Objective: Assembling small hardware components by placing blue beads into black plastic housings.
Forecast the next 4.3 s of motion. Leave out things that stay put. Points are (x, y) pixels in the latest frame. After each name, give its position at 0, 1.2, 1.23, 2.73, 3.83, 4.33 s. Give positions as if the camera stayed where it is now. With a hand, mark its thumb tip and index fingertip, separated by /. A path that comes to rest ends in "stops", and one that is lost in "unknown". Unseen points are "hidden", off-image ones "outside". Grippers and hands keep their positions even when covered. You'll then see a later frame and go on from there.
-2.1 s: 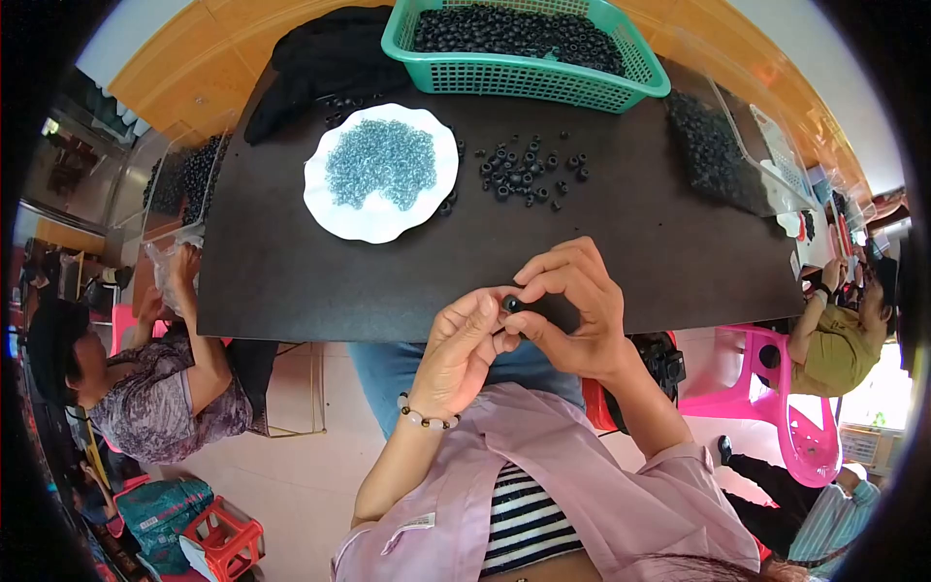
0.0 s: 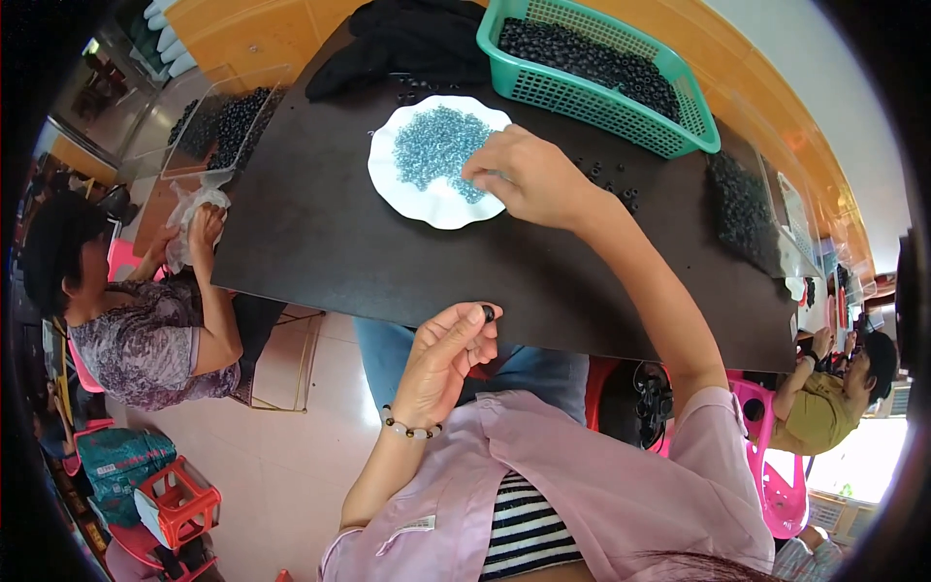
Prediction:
black plastic housing: (487, 313) (505, 315) (506, 316) (513, 326) (538, 326) (536, 332)
small black plastic plunger: (606, 229) (606, 229) (606, 229) (605, 224) (556, 328) (548, 333)
left hand: (472, 310)/(496, 311) (488, 315)/(507, 322) (490, 316)/(508, 324) (498, 322)/(523, 320) (521, 325)/(543, 321) (519, 334)/(539, 325)
right hand: (486, 182)/(476, 175) (528, 319)/(524, 308) (529, 320)/(526, 309) (621, 233)/(621, 219) (566, 328)/(563, 320) (555, 336)/(555, 327)

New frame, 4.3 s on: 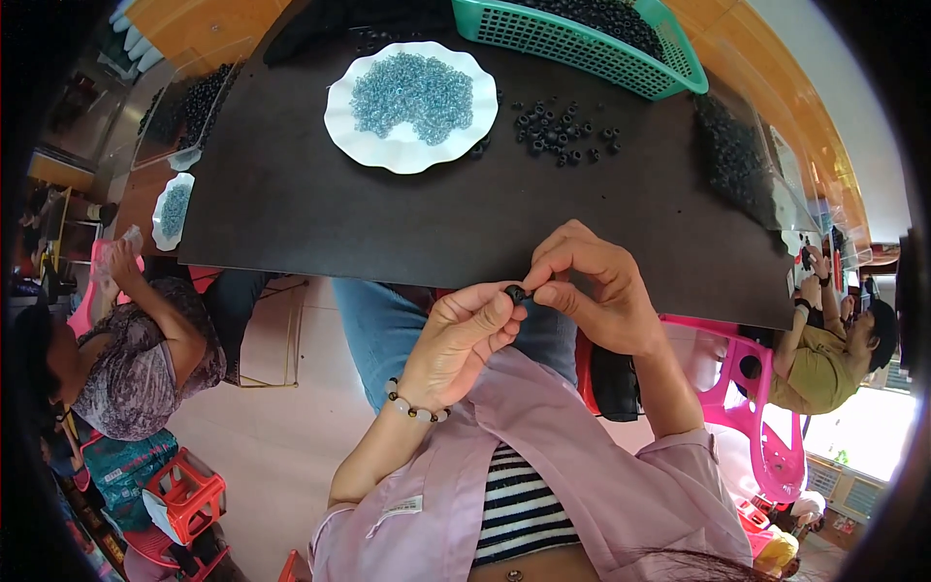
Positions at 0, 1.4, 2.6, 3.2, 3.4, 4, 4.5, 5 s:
black plastic housing: (514, 294) (541, 410) hidden hidden hidden hidden hidden hidden
black plastic housing: (612, 148) (612, 148) (612, 148) (616, 147) (612, 160) (519, 292) (512, 304) (497, 303)
left hand: (495, 298)/(516, 285) (530, 418)/(535, 400) (475, 283)/(492, 262) (471, 285)/(489, 265) (475, 287)/(494, 270) (497, 293)/(517, 292) (489, 304)/(510, 282) (476, 299)/(503, 294)
right hand: (536, 297)/(535, 287) (545, 408)/(512, 399) (706, 130)/(705, 120) (616, 156)/(621, 143) (611, 174)/(613, 156) (524, 305)/(528, 281) (516, 315)/(516, 267) (523, 292)/(519, 258)

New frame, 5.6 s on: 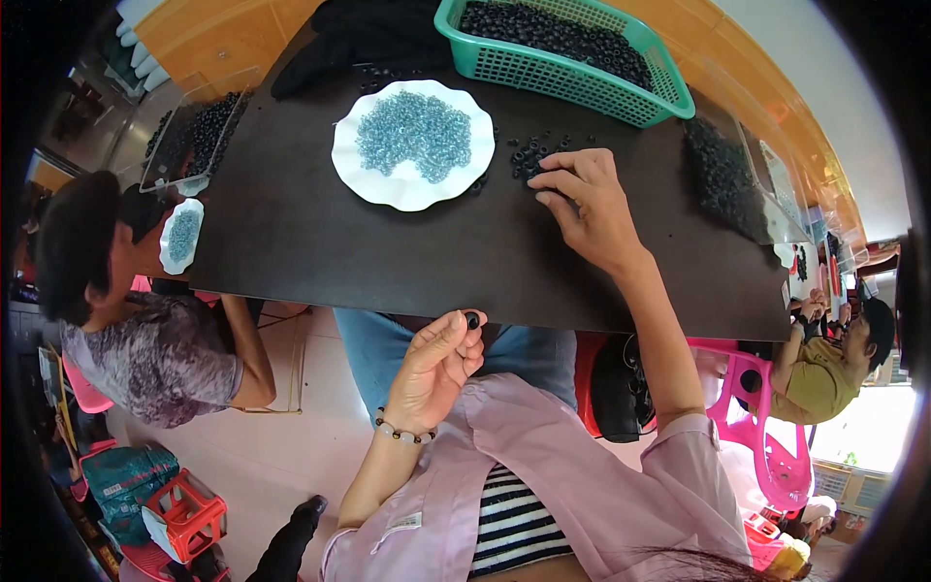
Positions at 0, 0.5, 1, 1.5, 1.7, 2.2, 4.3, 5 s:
black plastic housing: (471, 320) (470, 317) (474, 318) (442, 317) (439, 315) (434, 316) (430, 325) (443, 319)
clump of small bluish springs: hidden hidden hidden hidden hidden hidden (416, 148) (480, 183)
left hand: (455, 315)/(482, 317) (454, 315)/(479, 315) (460, 315)/(486, 317) (428, 318)/(453, 316) (425, 314)/(451, 313) (421, 314)/(448, 313) (416, 324)/(442, 321) (430, 317)/(455, 316)
right hand: (553, 194)/(544, 182) (539, 161)/(529, 149) (505, 168)/(496, 159) (403, 167)/(390, 167) (401, 162)/(392, 160) (400, 150)/(405, 145) (413, 141)/(410, 150) (443, 133)/(445, 145)

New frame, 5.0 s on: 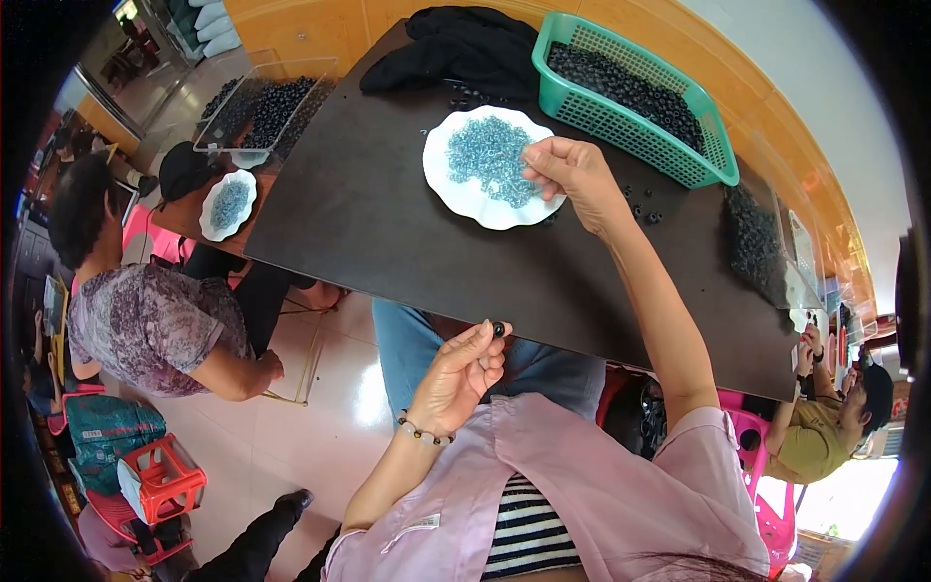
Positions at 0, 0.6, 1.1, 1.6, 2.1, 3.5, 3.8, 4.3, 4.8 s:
clump of small bluish springs: (549, 206) (593, 250) (597, 253) (608, 258) (625, 250) (634, 294) (636, 304) stops
left hand: (484, 325)/(507, 328) (570, 331)/(569, 331) (568, 292)/(574, 286) (571, 297)/(567, 291) (573, 298)/(567, 291) (631, 290)/(628, 298) (633, 299)/(635, 304) stops
right hand: (529, 152)/(524, 164) (613, 281)/(613, 255) (611, 264)/(608, 247) (623, 260)/(624, 253) (632, 258)/(638, 244) (645, 300)/(653, 293) (648, 308)/(655, 298) stops

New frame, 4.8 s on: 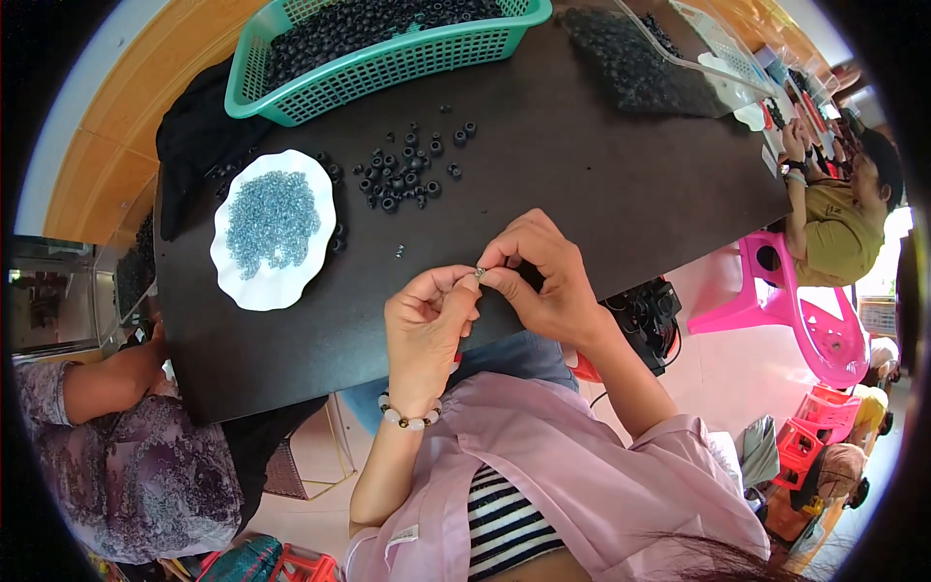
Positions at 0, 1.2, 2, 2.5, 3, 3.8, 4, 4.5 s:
clump of small bluish springs: (479, 272) (439, 261) (430, 262) (448, 262) (445, 239) (419, 226) (410, 222) (408, 195)
left hand: (472, 278)/(479, 276) (444, 273)/(437, 266) (417, 268)/(428, 264) (434, 268)/(445, 263) (433, 245)/(446, 249) (403, 227)/(417, 232) (399, 223)/(417, 230) (405, 240)/(392, 228)
right hand: (489, 271)/(494, 265) (451, 262)/(460, 258) (439, 267)/(444, 254) (446, 266)/(436, 247) (449, 238)/(449, 234) (416, 227)/(415, 218) (418, 228)/(418, 218) (417, 196)/(421, 217)

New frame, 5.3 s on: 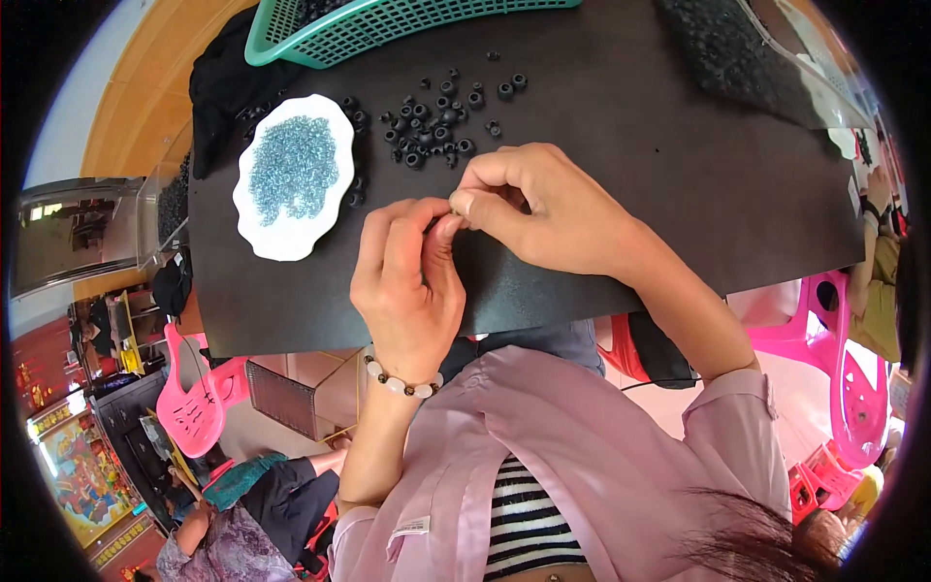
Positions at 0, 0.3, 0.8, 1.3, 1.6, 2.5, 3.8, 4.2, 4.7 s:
clump of small bluish springs: (456, 194) (456, 209) (443, 200) (447, 200) (441, 195) (443, 200) (436, 220) hidden hidden
left hand: (444, 214)/(443, 204) (448, 213)/(447, 202) (448, 206)/(449, 193) (435, 210)/(435, 193) (433, 210)/(442, 199) (432, 211)/(438, 201) (438, 236)/(437, 223) (433, 247)/(423, 234) (453, 250)/(439, 238)
right hand: (466, 203)/(483, 215) (465, 200)/(492, 222) (463, 197)/(464, 195) (464, 193)/(460, 188) (462, 190)/(453, 186) (467, 191)/(463, 188) (453, 214)/(450, 206) (440, 217)/(460, 218) (457, 210)/(479, 211)

